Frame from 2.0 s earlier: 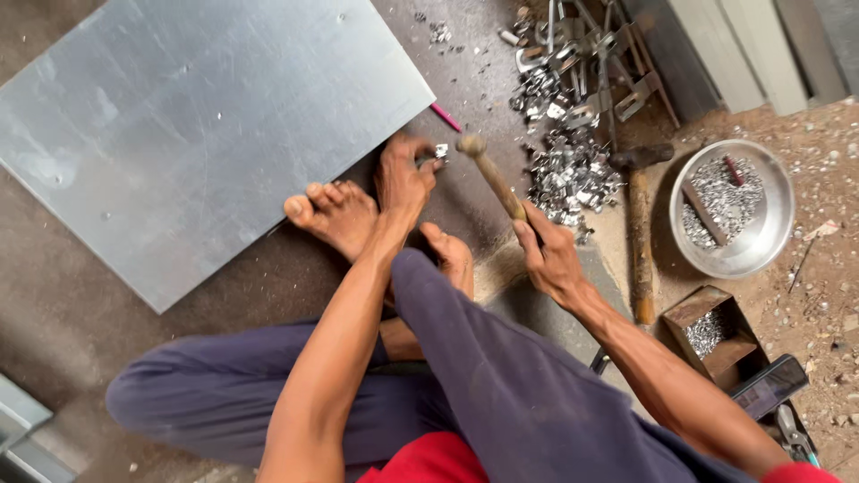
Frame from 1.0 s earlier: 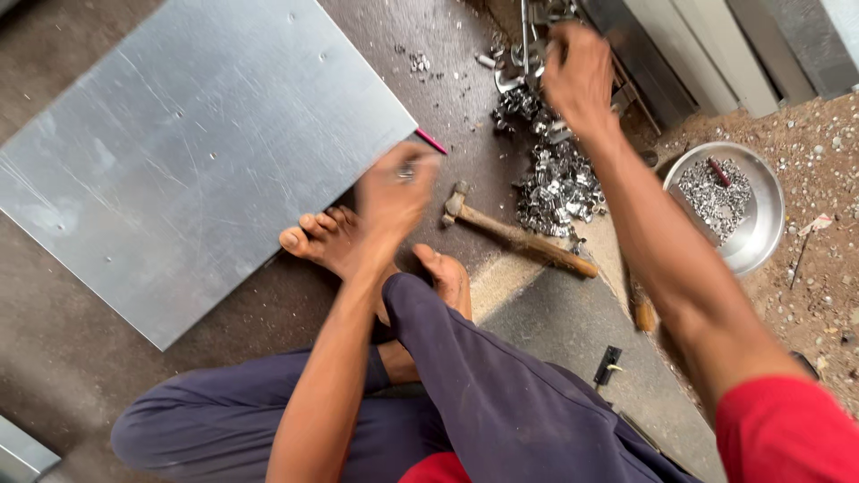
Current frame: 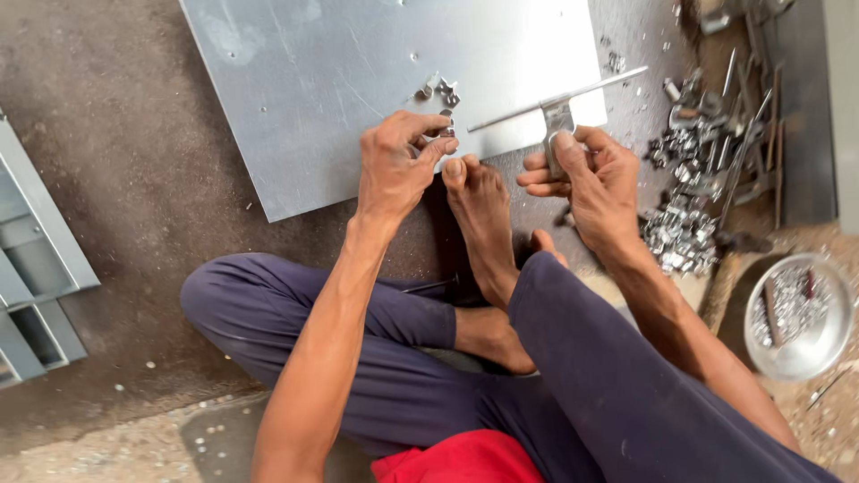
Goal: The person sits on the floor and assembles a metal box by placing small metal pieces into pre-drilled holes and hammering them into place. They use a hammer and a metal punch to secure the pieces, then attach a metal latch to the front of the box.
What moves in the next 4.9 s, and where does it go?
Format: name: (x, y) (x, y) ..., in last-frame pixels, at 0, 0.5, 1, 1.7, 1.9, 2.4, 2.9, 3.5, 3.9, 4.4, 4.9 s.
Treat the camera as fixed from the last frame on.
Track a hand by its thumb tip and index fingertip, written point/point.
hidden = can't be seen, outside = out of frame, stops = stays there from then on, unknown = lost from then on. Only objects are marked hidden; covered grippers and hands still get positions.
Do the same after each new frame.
pink marker pen: (592, 143) (592, 143) (592, 143) (592, 143) (592, 143) (592, 143) (592, 143) (592, 143) (592, 143) (469, 150) (459, 153)
metal latch with long rod: (558, 114) (530, 131) (468, 214) (502, 100) (461, 122) (426, 135) (428, 138) (430, 137) stops
small shiny metal bracket: (447, 126) (497, 155) (469, 235) (532, 57) (484, 86) (413, 102) (410, 104) (404, 78) (406, 75) stops
small shiny metal bracket: (447, 91) (447, 91) (451, 125) (469, 112) (435, 128) (426, 156) (427, 157) (427, 160) (428, 157) stops
small metal latch staple: (424, 91) (424, 91) (424, 91) hidden hidden hidden (457, 131) stops
left hand: (452, 140)/(444, 120) (458, 125)/(441, 92) (436, 125)/(442, 116) (460, 133)/(466, 124) (464, 180)/(469, 167) (415, 168)/(412, 149) (407, 147)/(402, 129) (409, 108)/(375, 50) (430, 150)/(400, 54) (431, 147)/(402, 56) (432, 144)/(404, 54)
right hand: (563, 131)/(545, 138) (564, 147)/(551, 161) (497, 205)/(480, 207) (526, 125)/(512, 112) (491, 147)/(469, 133) (459, 136)/(445, 116) (465, 145)/(441, 122) (592, 98)/(599, 90) (620, 156)/(635, 124) (461, 155)/(457, 140) (452, 163)/(446, 146)

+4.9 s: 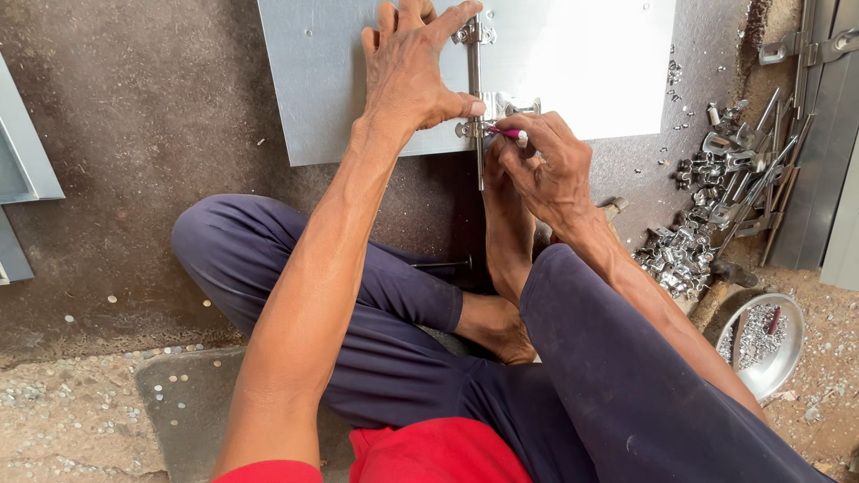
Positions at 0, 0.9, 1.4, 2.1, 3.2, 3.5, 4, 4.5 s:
pink marker pen: (507, 133) (518, 27) (512, 22) (574, 43) (544, 128) (542, 131) (538, 109) (557, 171)
metal latch with long rod: (486, 106) (483, 105) (482, 106) (483, 107) (487, 121) (488, 122) (489, 118) (460, 101)
small metal latch staple: (522, 107) (522, 107) (522, 107) (522, 107) (518, 113) (518, 113) (518, 114) (608, 158)
left hand: (478, 116)/(476, 8) (476, 118)/(474, 9) (478, 119)/(473, 9) (477, 116)/(471, 5) (513, 136)/(516, 101) (516, 135)/(518, 103) (507, 130)/(514, 103) (452, 153)/(466, 93)
right hand: (501, 143)/(502, 123) (514, 32)/(516, 20) (506, 24)/(503, 15) (561, 49)/(554, 46) (535, 135)/(541, 121) (537, 135)/(538, 119) (538, 122)/(541, 107) (562, 161)/(570, 143)

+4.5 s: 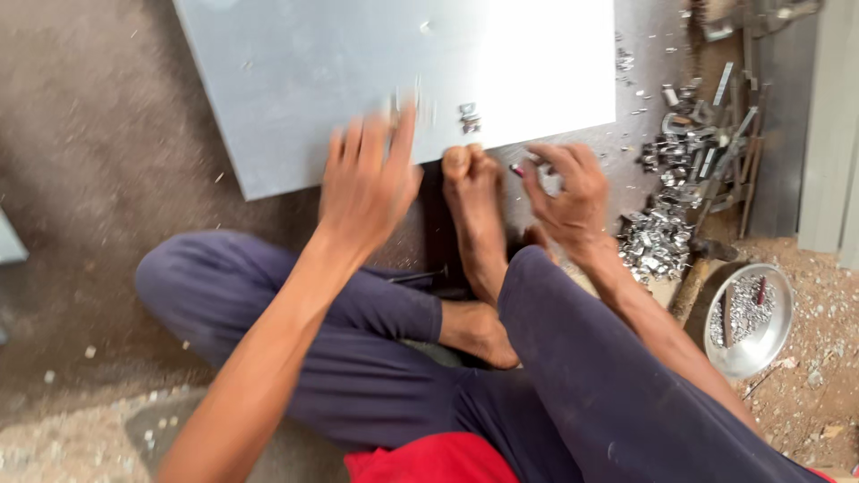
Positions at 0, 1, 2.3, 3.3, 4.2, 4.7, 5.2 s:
shallow sheet-metal box panel: (400, 47) (439, 52) stops
ball-peen hammer with wooden handle: (557, 242) (557, 242) (587, 227) (610, 207) (572, 179) (682, 193) (647, 190)
pink marker pen: (518, 170) (559, 169) stops
metal latch with long rod: (407, 114) (394, 224) stops
round-headed metal punch: hidden hidden (437, 122) (467, 110) (454, 65) (500, 90) (484, 89)
left hand: (407, 165)/(410, 107) (356, 149)/(373, 148) (445, 130)/(446, 109) (461, 119)/(464, 101) (479, 91)/(481, 83) (497, 105)/(501, 90) (482, 95)/(492, 84)
right hand: (521, 160)/(526, 141) (626, 91)/(616, 108) (601, 269)/(597, 244) (607, 255)/(603, 230) (574, 227)/(574, 206) (630, 230)/(618, 234) (619, 240)/(613, 224)

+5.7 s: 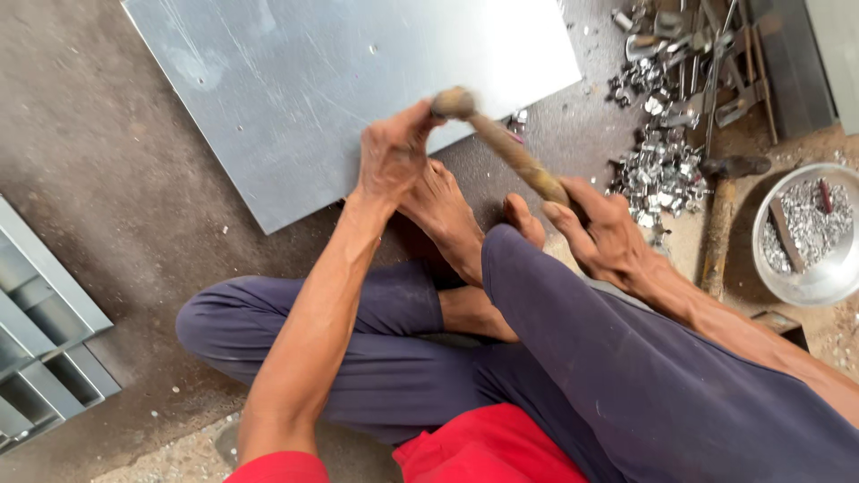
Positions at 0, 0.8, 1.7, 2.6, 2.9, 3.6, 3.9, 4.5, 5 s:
shallow sheet-metal box panel: (349, 60) (349, 60) (349, 60) (349, 60) (349, 60) (361, 69) (298, 38) stops
ball-peen hammer with wooden handle: (517, 158) outside (464, 55) (569, 44) (482, 91) (532, 203) stops
small shiny metal bracket with rivets: hidden hidden hidden hidden hidden hidden hidden (356, 248) (350, 157)
round-headed metal punch: (436, 113) (205, 193) (349, 64) (375, 55) (368, 52) hidden hidden hidden hidden
thin steel nail: hidden (226, 177) hidden hidden hidden hidden hidden (360, 176) (360, 176)
left hand: (436, 114)/(433, 102) (217, 184)/(217, 173) (360, 78)/(346, 53) (379, 67)/(370, 47) (382, 70)/(383, 56) (307, 207)/(343, 207) (380, 230)/(332, 183) (354, 255)/(345, 226) (360, 178)/(356, 162)
right hand: (563, 207)/(560, 185) (559, 75)/(591, 68) (505, 141)/(499, 121) (539, 175)/(540, 151) (502, 163)/(508, 139) (534, 123)/(531, 128) (550, 101)/(546, 93) (624, 26)/(624, 25) (472, 113)/(473, 112)

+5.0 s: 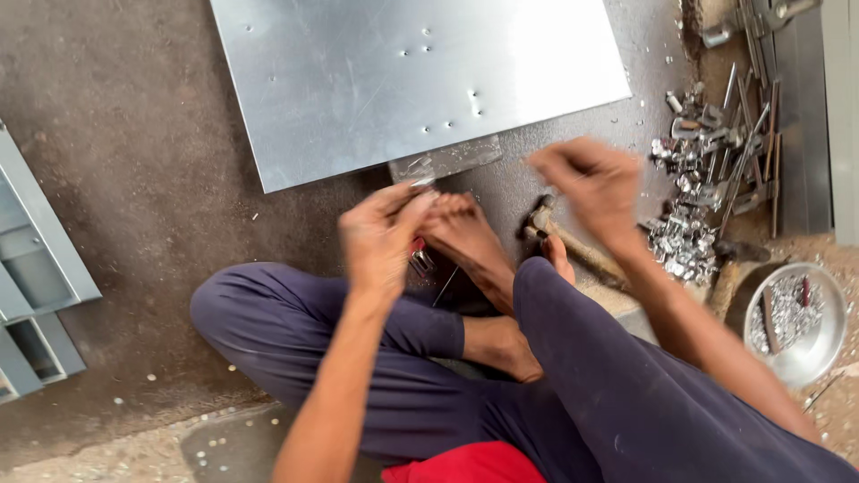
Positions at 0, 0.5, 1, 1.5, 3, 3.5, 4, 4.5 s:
shallow sheet-metal box panel: (416, 47) (416, 47) (416, 47) (416, 47) (359, 54) (338, 21) (369, 68) (367, 51)
ball-peen hammer with wooden handle: (588, 255) (588, 255) (588, 255) (588, 255) (588, 255) (588, 255) (588, 255) (583, 238)
small shiny metal bracket with rivets: (421, 174) (452, 171) (461, 186) (441, 127) hidden hidden hidden hidden
rectangular steel block: (447, 158) (447, 158) (447, 158) (447, 158) (465, 150) (429, 74) (440, 98) (451, 124)
left hand: (428, 198)/(424, 180) (455, 199)/(448, 177) (453, 207)/(451, 189) (426, 127)/(420, 121) (381, 96)/(401, 81) (347, 54)/(348, 65) (412, 158)/(416, 154) (412, 138)/(398, 120)
right hand: (543, 157)/(542, 156) (470, 191)/(469, 186) (471, 184)/(466, 172) (460, 120)/(462, 109) (438, 171)/(458, 134) (405, 73)/(453, 45) (509, 114)/(514, 122) (591, 258)/(596, 246)

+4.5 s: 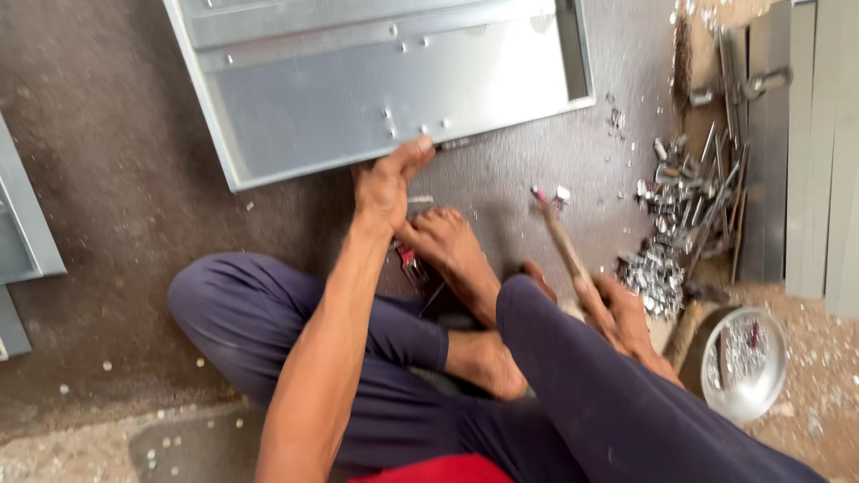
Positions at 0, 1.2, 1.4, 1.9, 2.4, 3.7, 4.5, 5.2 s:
shallow sheet-metal box panel: (387, 60) (390, 51) (411, 57) (440, 57) (463, 62) outside stops
ball-peen hammer with wooden handle: (574, 266) (514, 156) (591, 61) (587, 71) (562, 156) (627, 244) (627, 244) hidden
small metal latch staple: (561, 196) (561, 196) (561, 196) (561, 196) hidden (565, 210) (524, 167) (528, 174)
left hand: (422, 150)/(408, 130) (409, 154)/(374, 119) (412, 127)/(412, 131) (466, 122)/(458, 129) (445, 143)/(430, 128) (546, 207)/(557, 205) (521, 181)/(515, 167) (515, 187)/(520, 181)
right hand: (576, 285)/(580, 275) (530, 206)/(530, 215) (518, 138)/(560, 116) (525, 119)/(554, 105) (557, 221)/(548, 237) (623, 257)/(633, 255) (611, 144)/(612, 140) (539, 189)/(535, 190)

